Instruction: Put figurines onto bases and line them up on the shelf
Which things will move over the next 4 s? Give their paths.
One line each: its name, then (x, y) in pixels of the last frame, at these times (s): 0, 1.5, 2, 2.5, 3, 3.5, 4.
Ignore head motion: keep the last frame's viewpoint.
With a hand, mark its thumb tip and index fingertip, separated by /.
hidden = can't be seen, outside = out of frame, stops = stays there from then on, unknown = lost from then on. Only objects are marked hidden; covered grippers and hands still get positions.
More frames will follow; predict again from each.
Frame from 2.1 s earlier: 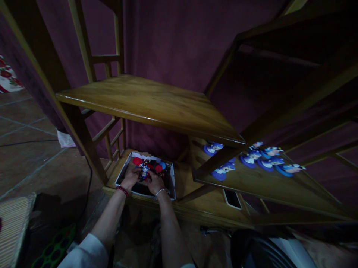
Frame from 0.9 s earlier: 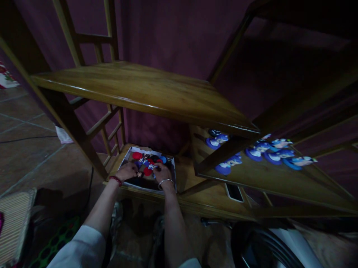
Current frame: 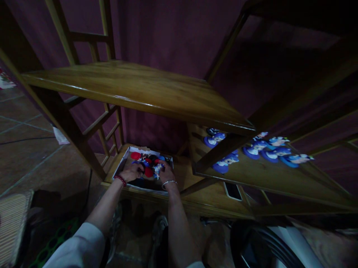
round purple base: hidden (144, 164) (145, 164) (144, 166) (145, 167) (147, 169) (147, 176)

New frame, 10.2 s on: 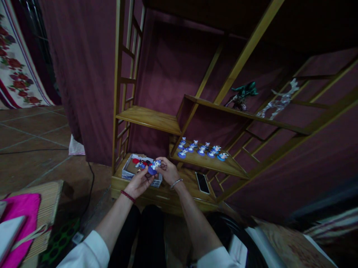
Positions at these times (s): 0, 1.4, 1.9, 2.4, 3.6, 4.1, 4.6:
left hand: (148, 167)/(152, 167) (148, 167)/(153, 168) (148, 167)/(152, 168) (148, 168)/(152, 168) (149, 172)/(149, 170) (151, 174)/(149, 167) (152, 175)/(149, 165)

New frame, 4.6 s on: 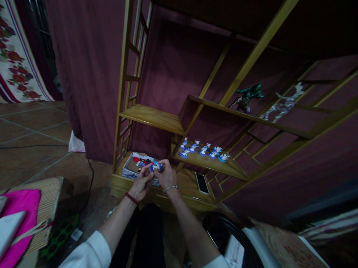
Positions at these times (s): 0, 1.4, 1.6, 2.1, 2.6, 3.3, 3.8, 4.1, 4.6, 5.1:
small white and purple figurine: (158, 167) (157, 169) (157, 170) (157, 171) (157, 172) (159, 167) (165, 169) (170, 172) (180, 173) (188, 172)
round purple base: (151, 169) (154, 174) (154, 176) (154, 177) (155, 178) (157, 173) (163, 175) (167, 178) (177, 179) (186, 177)
left hand: (154, 174)/(151, 164) (151, 173)/(152, 172) (151, 173)/(153, 173) (151, 172)/(154, 174) (151, 173)/(155, 174) (153, 168)/(156, 168) (159, 172)/(162, 171) (163, 174)/(166, 174) (173, 175)/(175, 174) (182, 174)/(184, 175)
right hand: (156, 170)/(159, 165) (157, 173)/(155, 166) (157, 174)/(155, 167) (158, 175)/(155, 168) (158, 176)/(155, 169) (161, 173)/(159, 162) (164, 174)/(164, 166) (169, 176)/(168, 170) (180, 177)/(179, 169) (189, 179)/(188, 169)

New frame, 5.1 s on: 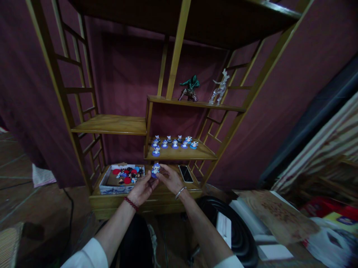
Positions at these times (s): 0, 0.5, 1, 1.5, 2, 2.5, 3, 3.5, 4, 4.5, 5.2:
small white and purple figurine: (156, 168) (163, 168) (167, 167) (168, 168) (171, 164) (173, 159) (175, 154) (174, 150) (171, 148) (170, 148) (168, 148)
round purple base: (155, 174) (162, 174) (166, 173) (168, 173) (171, 168) (173, 163) (174, 158) (173, 154) (171, 152) (169, 151) (168, 152)
left hand: (151, 172)/(154, 172) (158, 172)/(161, 172) (162, 171)/(164, 171) (165, 173)/(166, 172) (169, 171)/(166, 168) (172, 165)/(170, 162) (174, 163)/(174, 157) (173, 163)/(173, 155) (171, 162)/(172, 154) (172, 160)/(168, 152) (171, 161)/(166, 153)
right hand: (157, 175)/(156, 166) (162, 177)/(162, 167) (166, 176)/(166, 168) (168, 176)/(168, 169) (170, 172)/(170, 165) (172, 166)/(172, 161) (173, 161)/(174, 156) (173, 156)/(173, 152) (170, 155)/(171, 151) (169, 154)/(170, 150) (168, 153)/(169, 150)

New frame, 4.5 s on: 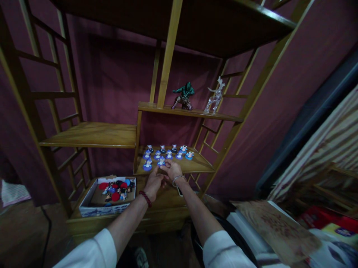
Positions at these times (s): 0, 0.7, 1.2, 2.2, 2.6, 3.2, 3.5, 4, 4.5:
left hand: (164, 176)/(160, 166) (162, 177)/(157, 166) (162, 178)/(158, 166) (162, 179)/(156, 167) (161, 179)/(156, 167) (162, 179)/(156, 167) (162, 179)/(156, 167) (161, 181)/(155, 168) (161, 183)/(155, 169)

